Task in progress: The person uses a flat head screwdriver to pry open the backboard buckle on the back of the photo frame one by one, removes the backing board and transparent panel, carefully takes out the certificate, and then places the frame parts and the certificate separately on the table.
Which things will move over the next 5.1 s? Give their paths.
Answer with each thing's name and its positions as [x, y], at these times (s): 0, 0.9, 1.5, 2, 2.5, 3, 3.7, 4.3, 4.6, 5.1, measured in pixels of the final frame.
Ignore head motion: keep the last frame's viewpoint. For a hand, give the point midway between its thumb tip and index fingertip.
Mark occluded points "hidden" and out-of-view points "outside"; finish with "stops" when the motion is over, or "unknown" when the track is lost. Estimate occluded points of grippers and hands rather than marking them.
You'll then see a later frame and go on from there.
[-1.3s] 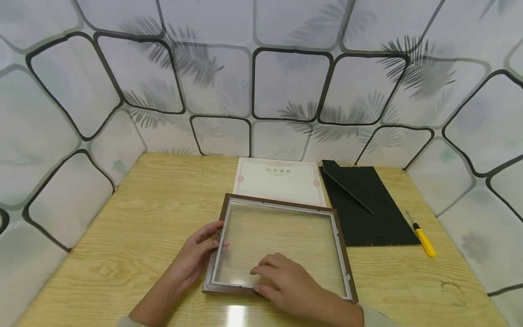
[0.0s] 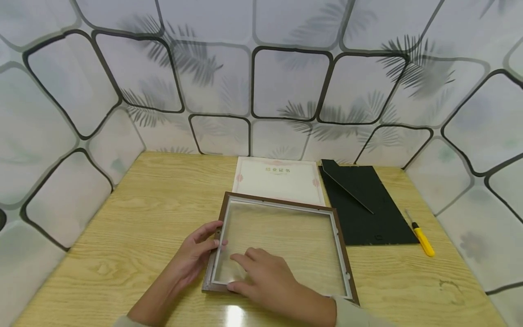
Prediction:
transparent panel: [278, 244] [278, 244] [277, 244] [278, 245] [278, 244] [281, 238] [298, 222] [349, 222] [369, 228] [384, 231]
right hand: [230, 272] [227, 271] [232, 265] [232, 260] [234, 257] [249, 244] [287, 232] [374, 219] [418, 218] [472, 212]

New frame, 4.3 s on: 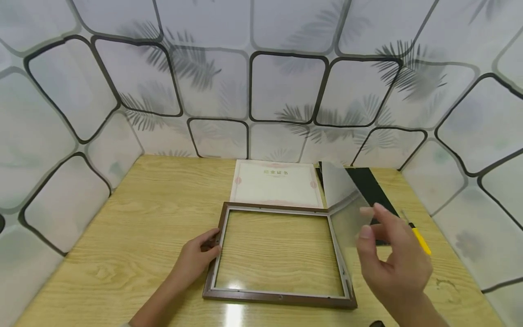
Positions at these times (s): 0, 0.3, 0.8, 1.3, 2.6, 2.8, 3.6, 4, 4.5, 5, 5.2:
transparent panel: [346, 221] [366, 227] [381, 230] [389, 239] [382, 243] [382, 244] [371, 232] [348, 214] [321, 196] [293, 187] [281, 186]
right hand: [370, 218] [412, 216] [465, 210] [482, 201] [453, 223] [449, 229] [449, 223] [425, 215] [388, 204] [349, 189] [335, 186]

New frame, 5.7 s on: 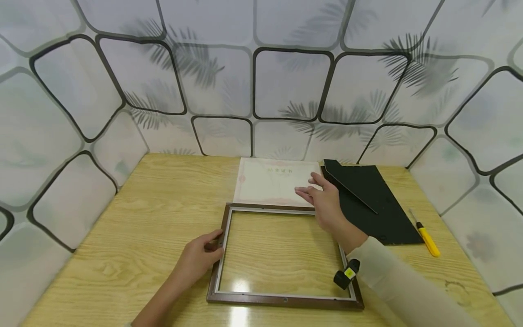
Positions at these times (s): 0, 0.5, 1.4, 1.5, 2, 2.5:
transparent panel: [261, 181] [237, 182] [206, 181] [202, 181] [186, 180] [181, 182]
right hand: [310, 179] [283, 183] [246, 184] [241, 183] [221, 183] [215, 183]

